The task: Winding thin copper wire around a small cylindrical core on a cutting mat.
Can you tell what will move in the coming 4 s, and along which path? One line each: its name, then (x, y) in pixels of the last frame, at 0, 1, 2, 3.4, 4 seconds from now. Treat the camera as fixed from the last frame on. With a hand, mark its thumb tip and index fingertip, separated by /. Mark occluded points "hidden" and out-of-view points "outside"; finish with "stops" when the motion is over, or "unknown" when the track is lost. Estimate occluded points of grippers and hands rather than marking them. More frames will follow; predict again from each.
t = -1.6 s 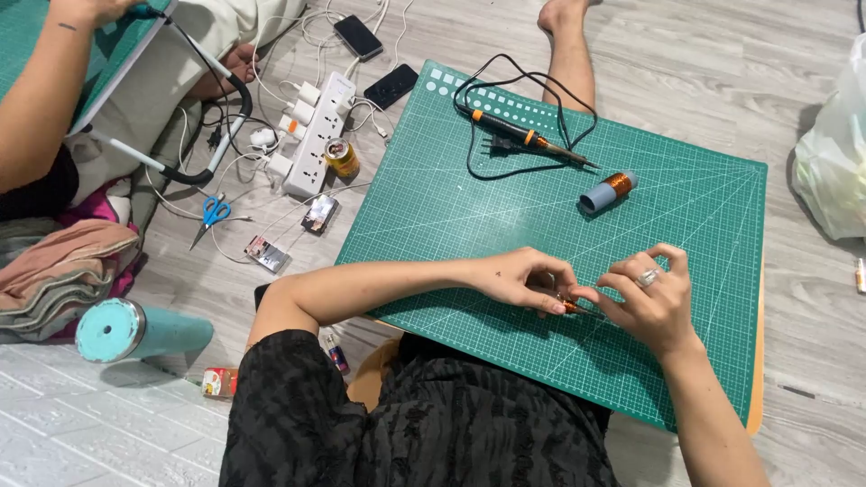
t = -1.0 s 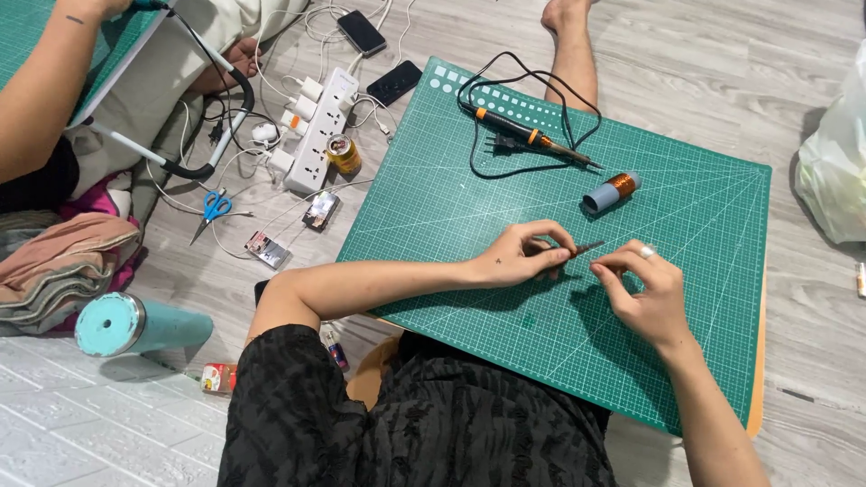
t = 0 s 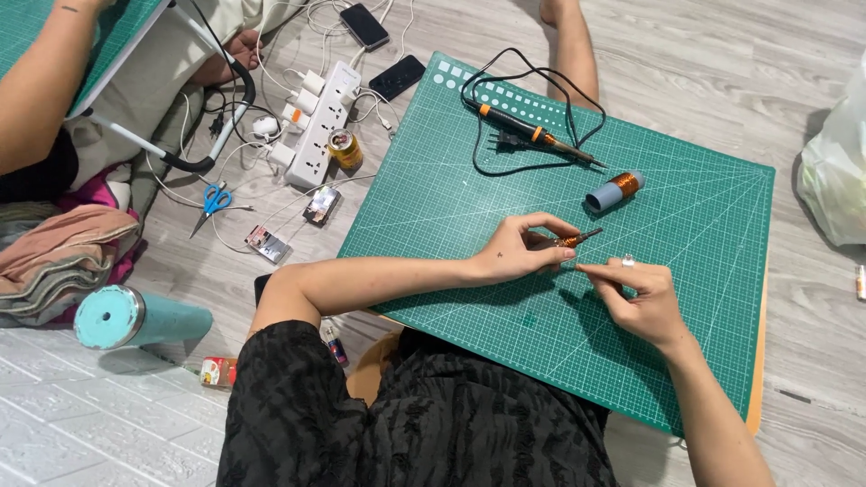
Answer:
dark screwdriver-like core wound with copper wire: (555, 245) (555, 245) (558, 267) (555, 289) (558, 276)
left hand: (570, 252)/(575, 231) (569, 250)/(574, 231) (568, 276)/(578, 261) (559, 309)/(573, 286) (563, 279)/(573, 271)
right hand: (593, 273)/(577, 268) (591, 272)/(576, 267) (590, 273)/(581, 273) (583, 285)/(596, 285) (588, 282)/(589, 279)

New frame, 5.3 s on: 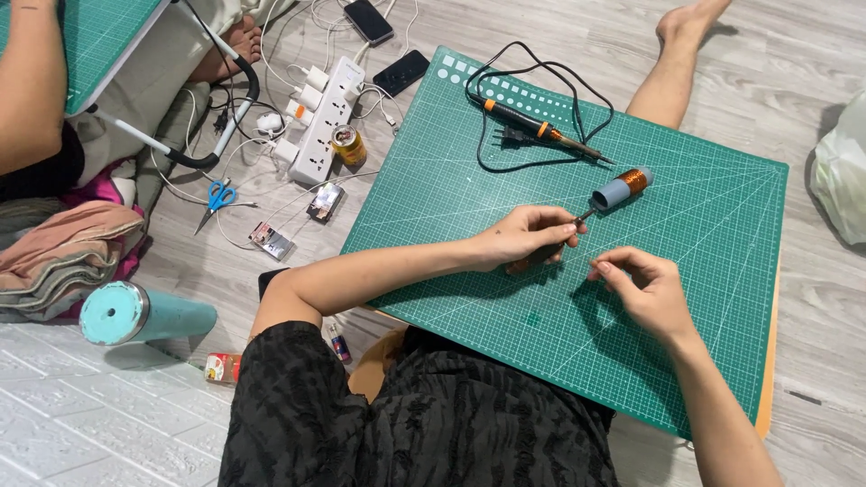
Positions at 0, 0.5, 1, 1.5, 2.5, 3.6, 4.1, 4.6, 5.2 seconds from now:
dark screwdriver-like core wound with copper wire: (551, 243) (535, 245) (529, 228) (515, 213) (508, 204) (496, 203) (527, 222) (550, 236) (549, 240)
left hand: (568, 228)/(581, 229) (554, 205)/(565, 213) (531, 183)/(539, 188) (501, 169)/(511, 171) (503, 157)/(511, 158) (523, 159)/(532, 169) (545, 213)/(546, 224) (565, 234)/(575, 236) (566, 233)/(576, 235)
right hand: (603, 268)/(594, 265) (621, 274)/(616, 289) (591, 303)/(576, 304) (648, 270)/(631, 280) (681, 244)/(666, 241) (777, 232)/(769, 230) (678, 252)/(678, 206) (576, 267)/(571, 264) (584, 273)/(568, 264)

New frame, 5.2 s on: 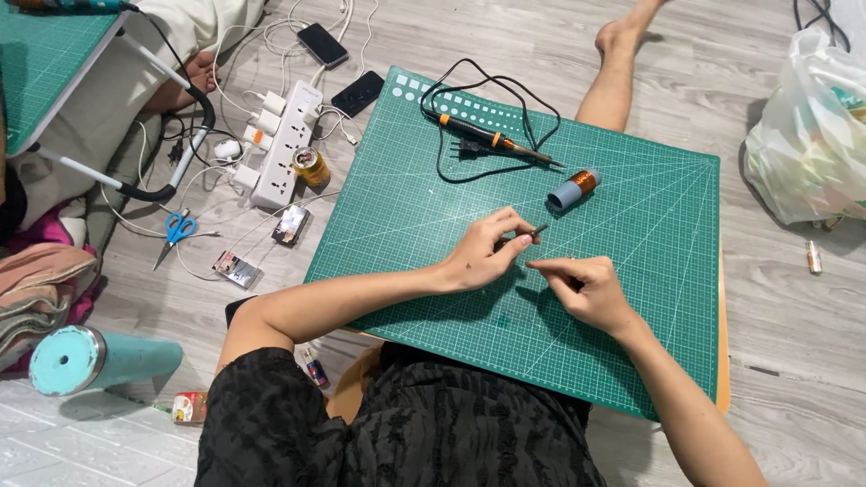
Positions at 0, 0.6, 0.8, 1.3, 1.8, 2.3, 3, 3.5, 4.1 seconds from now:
dark screwdriver-like core wound with copper wire: (511, 242) (525, 288) (522, 288) (520, 277) (521, 274) (525, 248) (538, 258) (541, 282) (537, 272)
left hand: (527, 234)/(536, 236) (527, 299)/(544, 280) (523, 299)/(532, 288) (518, 290)/(527, 264) (525, 282)/(526, 258) (531, 257)/(532, 233) (540, 268)/(557, 249) (539, 292)/(553, 275) (537, 281)/(544, 263)
right hand: (547, 272)/(530, 264) (550, 266)/(546, 258) (553, 263)/(553, 265) (545, 264)/(549, 261) (542, 264)/(543, 263) (557, 258)/(541, 249) (570, 253)/(562, 247) (567, 254)/(574, 257) (557, 259)/(563, 262)

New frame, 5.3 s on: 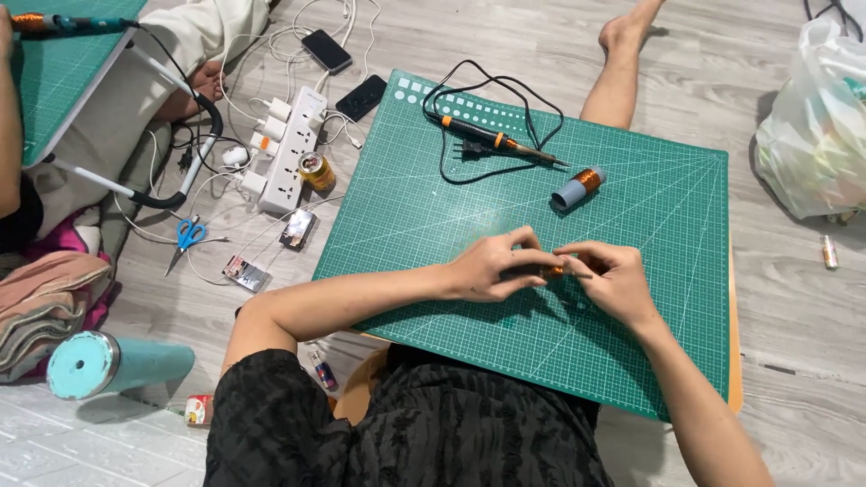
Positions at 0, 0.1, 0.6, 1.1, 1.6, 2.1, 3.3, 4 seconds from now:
dark screwdriver-like core wound with copper wire: (539, 271) (539, 277) (539, 279) (537, 267) (528, 246) (539, 279) (538, 263) (537, 270)
left hand: (542, 282)/(559, 265) (541, 286)/(560, 270) (538, 290)/(559, 263) (538, 277)/(549, 258) (536, 253)/(546, 234) (542, 285)/(555, 269) (541, 273)/(559, 258) (540, 280)/(558, 254)
right hand: (567, 259)/(558, 253) (563, 257)/(559, 256) (563, 259)/(571, 261) (552, 273)/(556, 276) (562, 253)/(552, 257) (576, 243)/(578, 245) (569, 261)/(553, 264) (575, 265)/(570, 263)

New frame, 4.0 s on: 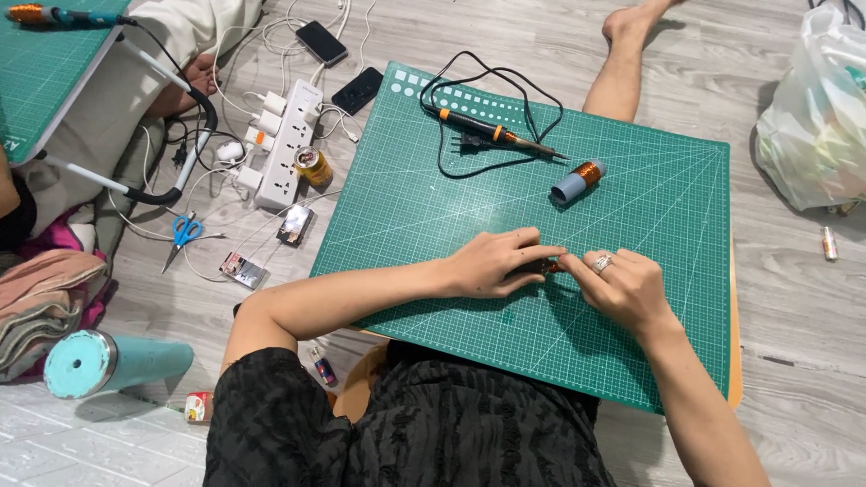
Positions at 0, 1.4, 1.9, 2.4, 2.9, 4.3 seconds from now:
dark screwdriver-like core wound with copper wire: (537, 266) (537, 279) (532, 264) (526, 235) (535, 271) (525, 240)
left hand: (540, 276)/(558, 250) (542, 292)/(557, 261) (544, 274)/(550, 256) (538, 242)/(546, 221) (542, 283)/(554, 267) (536, 247)/(546, 229)
right hand: (575, 261)/(570, 259) (581, 247)/(574, 252) (581, 259)/(568, 255) (575, 251)/(565, 254) (568, 252)/(562, 247) (561, 256)/(548, 253)

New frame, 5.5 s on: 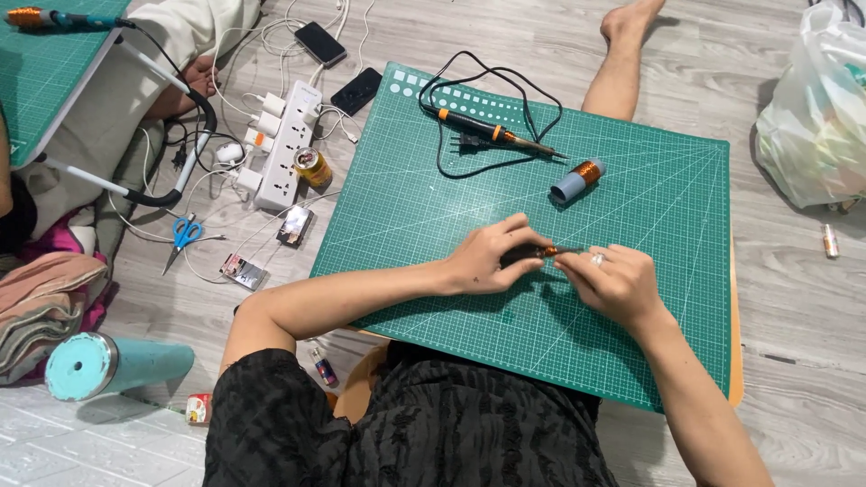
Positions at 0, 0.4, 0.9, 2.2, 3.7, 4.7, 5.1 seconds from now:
dark screwdriver-like core wound with copper wire: (532, 253) (534, 248) (536, 275) (528, 250) (534, 254) (537, 259) (528, 233)
left hand: (541, 263)/(546, 246) (541, 258)/(549, 241) (540, 287)/(554, 273) (537, 259)/(542, 248) (533, 238)/(555, 238) (540, 255)/(553, 251) (530, 223)/(542, 215)
right hand: (564, 257)/(565, 261) (562, 256)/(551, 259) (559, 256)/(560, 258) (566, 257)/(569, 262) (574, 242)/(566, 239) (573, 253)/(585, 262) (571, 247)/(569, 247)

